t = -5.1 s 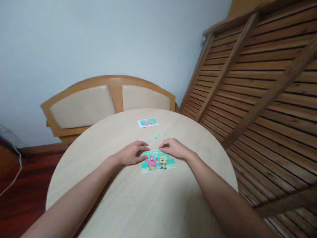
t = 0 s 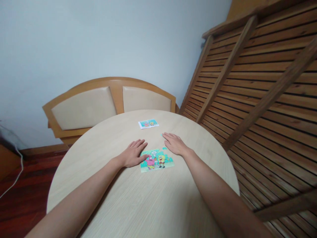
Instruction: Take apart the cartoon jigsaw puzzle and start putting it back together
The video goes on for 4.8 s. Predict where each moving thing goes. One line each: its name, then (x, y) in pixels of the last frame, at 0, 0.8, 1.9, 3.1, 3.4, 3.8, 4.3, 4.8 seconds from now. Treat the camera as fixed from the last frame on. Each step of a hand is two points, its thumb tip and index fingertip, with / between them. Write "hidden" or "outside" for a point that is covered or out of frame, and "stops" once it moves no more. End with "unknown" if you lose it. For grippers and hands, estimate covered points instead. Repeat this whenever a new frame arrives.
small turquoise jigsaw piece: hidden hidden (180, 141) (176, 143) (172, 143) (170, 145) (163, 147) (148, 150)
left hand: (149, 156)/(147, 144) (149, 156)/(147, 144) (149, 156)/(148, 144) (149, 156)/(147, 144) (149, 156)/(147, 144) (149, 156)/(147, 144) (147, 152)/(147, 144) (148, 149)/(149, 151)
right hand: (166, 141)/(162, 135) (172, 145)/(168, 135) (181, 147)/(178, 144) (178, 149)/(175, 146) (171, 146)/(171, 144) (170, 147)/(170, 146) (162, 150)/(162, 149) (148, 153)/(147, 151)

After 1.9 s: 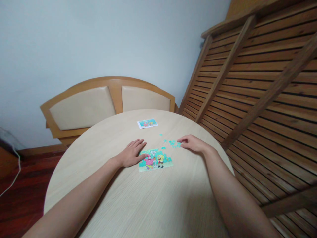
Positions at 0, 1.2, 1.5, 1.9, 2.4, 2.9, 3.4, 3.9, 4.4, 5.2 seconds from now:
small turquoise jigsaw piece: (178, 141) (175, 143) (171, 142) (169, 144) (162, 146) (146, 150) stops
left hand: (148, 156)/(146, 144) (148, 156)/(146, 143) (148, 155)/(146, 143) (147, 155)/(146, 144) (145, 151)/(146, 143) (146, 148)/(148, 151) (145, 152)/(145, 154) (145, 152)/(145, 155) (142, 150)/(145, 150) (142, 150)/(144, 146)
right hand: (180, 146)/(177, 143) (177, 148)/(174, 145) (170, 145)/(170, 144) (168, 146)/(169, 145) (161, 149)/(161, 148) (147, 152)/(145, 151) (146, 155)/(145, 151) (145, 160)/(145, 157) (146, 159)/(144, 157) (157, 147)/(153, 146)

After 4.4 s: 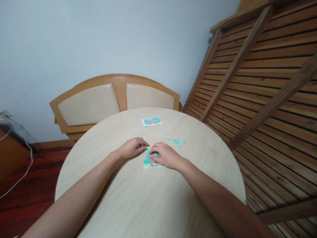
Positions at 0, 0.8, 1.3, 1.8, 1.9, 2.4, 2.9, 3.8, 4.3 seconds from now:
right hand: (150, 157)/(149, 155) (162, 145)/(158, 144) (185, 140)/(183, 140) (184, 145)/(183, 143) (182, 144)/(182, 143) (184, 143)/(183, 143) (176, 144)/(175, 145) (170, 141)/(170, 139) (171, 143)/(172, 142)

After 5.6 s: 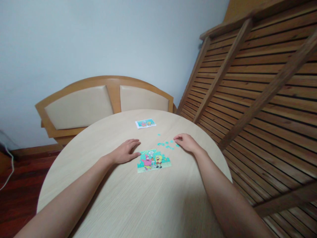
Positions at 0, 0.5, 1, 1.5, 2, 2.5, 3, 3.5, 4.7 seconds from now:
small turquoise jigsaw piece: hidden hidden hidden (173, 147) (174, 146) (167, 145) (159, 147) (158, 148) (158, 150)
right hand: (176, 141)/(174, 140) (172, 144)/(171, 142) (173, 145)/(172, 144) (173, 147)/(172, 148) (176, 149)/(173, 146) (167, 145)/(166, 145) (160, 148)/(158, 149) (160, 150)/(158, 150) (169, 143)/(166, 144)

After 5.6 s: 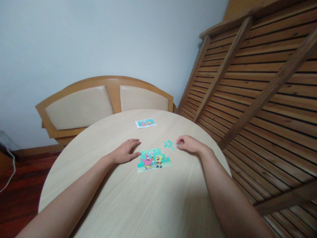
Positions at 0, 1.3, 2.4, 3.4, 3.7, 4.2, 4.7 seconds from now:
small turquoise jigsaw piece: (177, 144) (174, 142) (162, 147) (171, 140) stops
right hand: (177, 147)/(176, 146) (175, 144)/(173, 143) (163, 147)/(162, 148) (172, 142)/(170, 139) (171, 143)/(169, 141) (173, 144)/(172, 144) (173, 145)/(173, 146)

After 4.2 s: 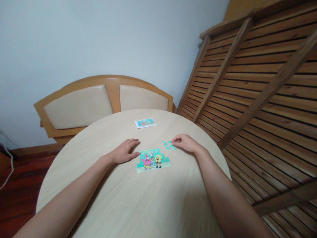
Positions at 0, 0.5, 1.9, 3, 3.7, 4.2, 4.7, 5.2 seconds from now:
small turquoise jigsaw piece: (173, 143) (172, 144) (162, 147) (161, 147) stops
right hand: (172, 144)/(171, 144) (172, 145)/(172, 146) (161, 147)/(161, 147) (162, 147)/(161, 148) (169, 141)/(166, 141) (164, 145)/(163, 142) (168, 143)/(165, 142) (168, 146)/(168, 148)

